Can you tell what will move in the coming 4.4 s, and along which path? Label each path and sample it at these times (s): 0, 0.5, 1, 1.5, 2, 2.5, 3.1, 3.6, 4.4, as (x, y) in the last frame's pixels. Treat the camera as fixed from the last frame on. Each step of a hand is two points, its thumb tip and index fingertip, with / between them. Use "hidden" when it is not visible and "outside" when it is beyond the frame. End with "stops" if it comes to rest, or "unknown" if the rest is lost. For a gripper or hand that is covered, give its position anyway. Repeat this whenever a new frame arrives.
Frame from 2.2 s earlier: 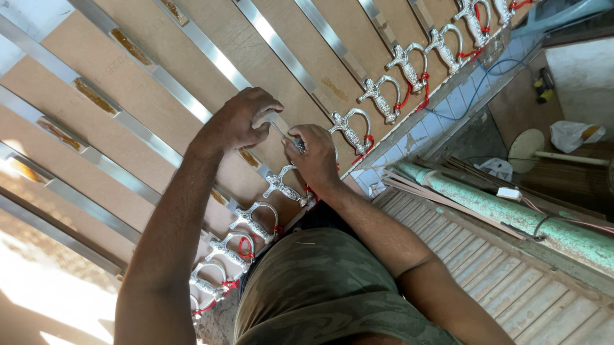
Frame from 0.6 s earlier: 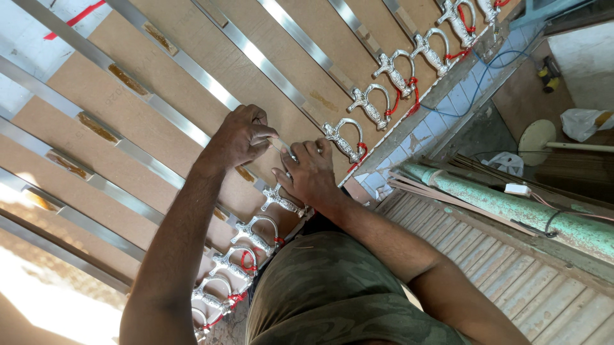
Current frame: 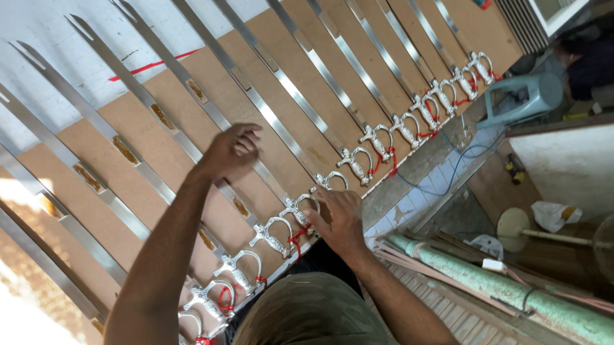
small wooden strip: (196, 90) (203, 83) (263, 163) (203, 100) (204, 100) (206, 99) (206, 100) stops
small wooden strip: (240, 206) (240, 206) (240, 206) (240, 206) (240, 206) (240, 206) (240, 206) (241, 206) (263, 211)
left hand: (261, 153)/(261, 122) (223, 96)/(197, 46) (276, 181)/(244, 136) (190, 252)/(149, 230) (188, 259)/(153, 237) (201, 259)/(168, 235) (218, 231)/(194, 206) (246, 216)/(232, 184) (227, 206)/(236, 195)
right hand: (308, 212)/(320, 188) (421, 185)/(417, 157) (280, 172)/(275, 169) (200, 105)/(202, 99) (198, 107)/(200, 102) (198, 106)/(200, 100) (183, 115)/(199, 113) (291, 189)/(292, 188) (264, 223)/(269, 215)

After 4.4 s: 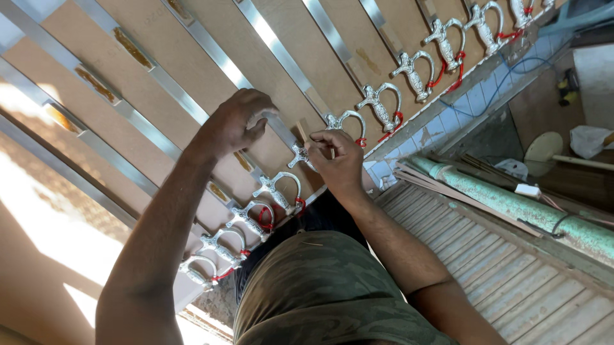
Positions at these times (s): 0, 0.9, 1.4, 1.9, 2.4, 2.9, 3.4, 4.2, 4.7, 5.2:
small wooden strip: (303, 131) (283, 134) (277, 129) (278, 128) stops
small wooden strip: (178, 10) (178, 10) (178, 10) (178, 10) outside (226, 73) (214, 13) (179, 7) (173, 1) (178, 11)
left hand: (264, 126)/(274, 112) (269, 131)/(276, 118) (271, 132)/(277, 119) (272, 130)/(282, 117) (199, 24)/outside (217, 95)/(168, 8) outside outside outside (223, 145)/(232, 129)
right hand: (309, 146)/(314, 137) (295, 164)/(305, 151) (280, 148)/(287, 133) (270, 152)/(284, 135) (288, 164)/(301, 147) (239, 84)/(230, 83) (195, 22)/(195, 15) (154, 2)/outside (155, 3)/outside (247, 118)/(260, 97)

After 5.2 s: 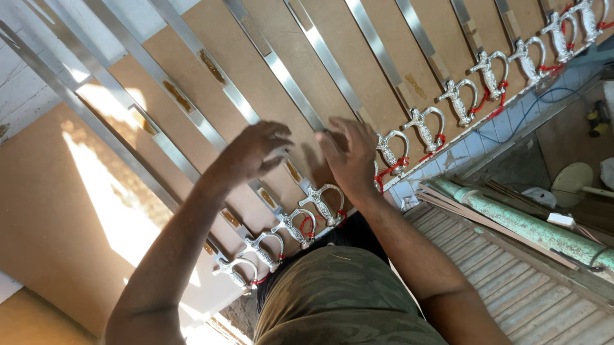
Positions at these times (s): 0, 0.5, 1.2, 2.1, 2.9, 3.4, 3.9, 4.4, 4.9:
small wooden strip: (293, 171) (302, 183) (298, 174) stops
small wooden strip: (212, 66) (212, 66) (212, 66) (212, 66) (212, 66) (212, 66) (214, 68) (277, 139) (229, 88)
left hand: (287, 159)/(298, 145) (291, 191)/(291, 186) (292, 176)/(301, 158) (297, 178)/(304, 168) (297, 181)/(306, 169) (296, 181)/(309, 165) (240, 95)/(194, 27) (277, 170)/(244, 113) (176, 75)/(177, 53)
right hand: (318, 136)/(331, 118) (321, 218)/(325, 201) (309, 192)/(316, 182) (302, 197)/(313, 183) (293, 208)/(302, 187) (295, 211)/(302, 188) (358, 210)/(364, 194) (290, 163)/(284, 156) (218, 106)/(220, 99)

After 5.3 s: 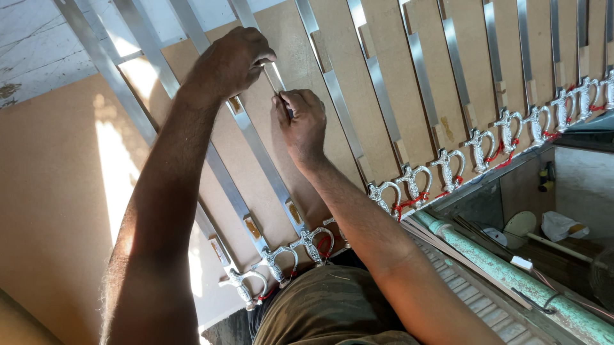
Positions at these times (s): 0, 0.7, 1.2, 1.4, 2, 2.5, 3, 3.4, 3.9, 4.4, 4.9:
small wooden strip: (294, 213) (294, 213) (294, 213) (294, 213) (296, 215) (355, 262) (334, 253) (292, 227) stops
left hand: (283, 63)/(293, 48) (293, 66)/(299, 53) (293, 91)/(316, 38) (299, 141)/(306, 97) (314, 248)/(307, 217) (373, 304)/(368, 272) (307, 288)/(312, 268) (283, 239)/(300, 222) (288, 232)/(298, 219) (289, 231)/(298, 219) (294, 234)/(303, 223)
right hand: (268, 89)/(275, 87) (271, 91)/(273, 90) (281, 123)/(303, 98) (346, 174)/(356, 156) (436, 274)/(435, 265) (406, 301)/(400, 289) (340, 284)/(341, 272) (301, 254)/(308, 250) (294, 245)/(302, 241) (295, 246)/(299, 245) (296, 247)/(297, 247)

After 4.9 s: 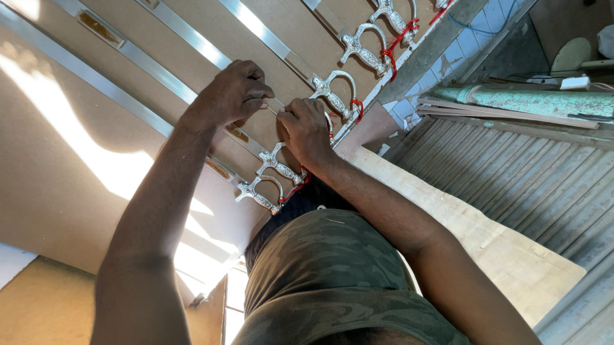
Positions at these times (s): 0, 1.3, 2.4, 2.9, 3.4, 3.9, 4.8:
small wooden strip: (100, 29) outside outside outside outside outside hidden
left hand: (272, 106)/(277, 91) outside (105, 121)/(69, 123) (111, 122)/(82, 127) (112, 120)/(73, 127) (111, 116)/(68, 122) (254, 148)/(213, 111)
right hand: (279, 119)/(281, 118) (319, 43)/(316, 27) outside outside outside outside (270, 131)/(267, 127)

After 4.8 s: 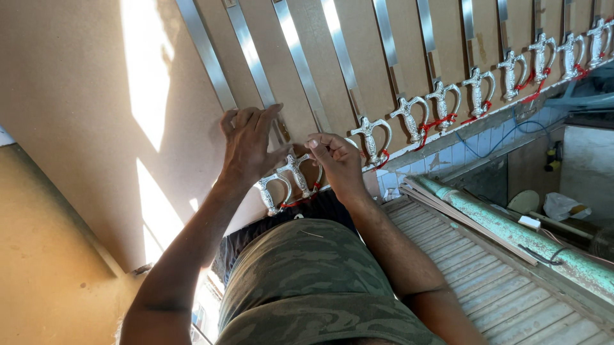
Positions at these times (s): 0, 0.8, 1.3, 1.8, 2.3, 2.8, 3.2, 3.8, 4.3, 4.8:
small wooden strip: (281, 130) (280, 135) (280, 140) (280, 139) (282, 144) (282, 143) stops
left hand: (289, 152)/(279, 105) (271, 135)/(283, 120) (276, 141)/(284, 131) (274, 139)/(283, 132) (278, 138)/(286, 133) (276, 139)/(287, 132) (278, 139)/(288, 130) (261, 124)/(266, 94) (253, 168)/(243, 125) (260, 180)/(217, 124)
right hand: (314, 145)/(310, 141) (280, 153)/(286, 148) (279, 154)/(284, 147) (279, 155)/(283, 152) (305, 161)/(301, 147) (291, 161)/(284, 149) (286, 158)/(284, 150) (297, 162)/(289, 145) (296, 170)/(299, 156) (264, 165)/(264, 161)

